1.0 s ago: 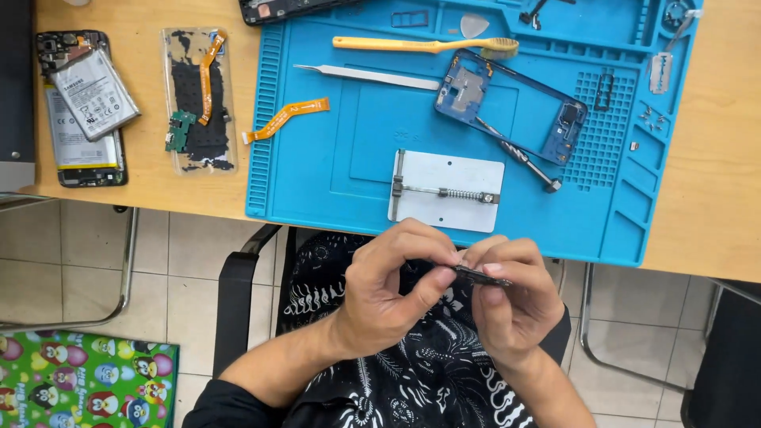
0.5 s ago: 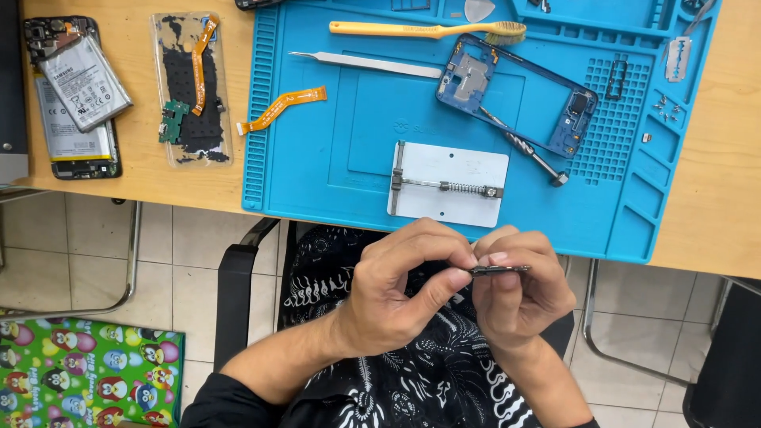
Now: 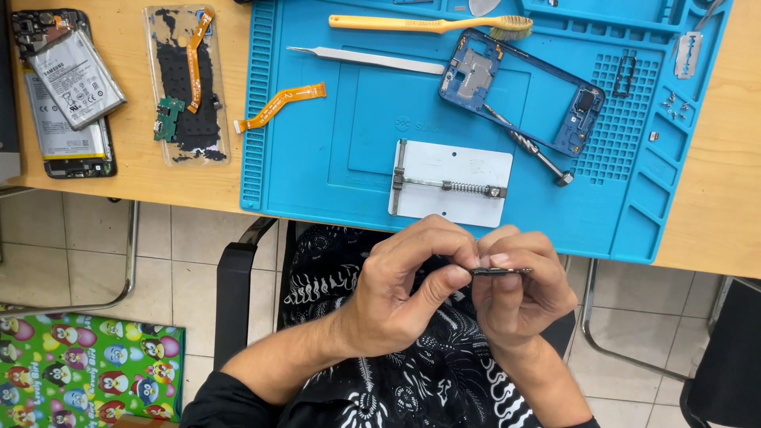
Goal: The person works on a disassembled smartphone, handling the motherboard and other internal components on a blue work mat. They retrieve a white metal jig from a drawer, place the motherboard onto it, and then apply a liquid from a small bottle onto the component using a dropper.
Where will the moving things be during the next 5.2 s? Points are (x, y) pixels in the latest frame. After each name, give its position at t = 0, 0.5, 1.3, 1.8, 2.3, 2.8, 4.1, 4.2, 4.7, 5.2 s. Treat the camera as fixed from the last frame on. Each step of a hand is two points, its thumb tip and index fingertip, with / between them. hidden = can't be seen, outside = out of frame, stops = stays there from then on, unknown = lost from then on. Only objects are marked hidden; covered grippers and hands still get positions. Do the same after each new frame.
small phone motherboard: (498, 271) (480, 251) (481, 223) (484, 218) (484, 222) (494, 269) (492, 262) (491, 262) (476, 268) (477, 281)
left hand: (464, 272)/(474, 265) (472, 255)/(475, 228) (465, 222)/(480, 217) (471, 212)/(485, 208) (469, 215)/(481, 211) (467, 268)/(478, 259) (470, 267)/(472, 252) (471, 267)/(468, 252) (467, 265)/(461, 263) (456, 275)/(457, 278)
right hand: (511, 273)/(497, 262) (498, 254)/(489, 242) (487, 223)/(474, 220) (490, 216)/(473, 214) (485, 221)/(472, 218) (516, 271)/(500, 262) (507, 280)/(508, 263) (504, 281)/(506, 261) (500, 289)/(500, 277) (501, 297)/(501, 284)

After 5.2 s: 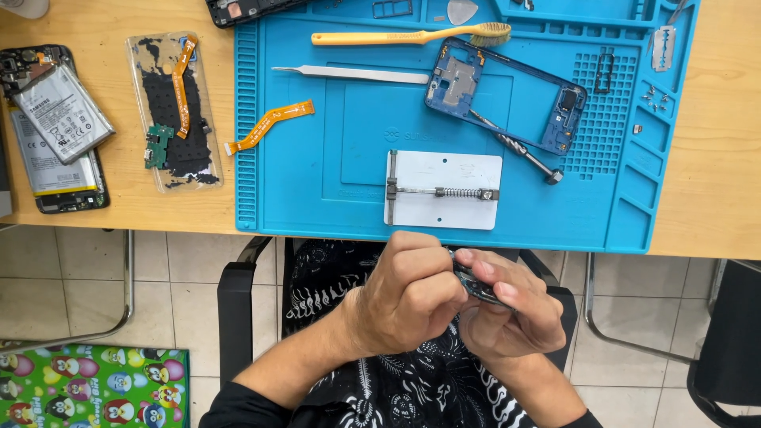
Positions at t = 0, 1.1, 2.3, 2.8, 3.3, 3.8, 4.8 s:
small phone motherboard: (477, 287) (478, 301) (485, 284) (481, 283) (481, 285) (416, 269) (174, 254)
left hand: (456, 283)/(456, 285) (464, 304)/(458, 303) (445, 278)/(459, 271) (440, 273)/(452, 263) (455, 266)/(448, 254) (398, 286)/(398, 263) (177, 276)/(174, 260)
right hand: (501, 300)/(500, 287) (505, 324)/(507, 306) (475, 282)/(474, 268) (470, 278)/(470, 269) (473, 278)/(472, 268) (426, 281)/(425, 258) (5, 22)/outside

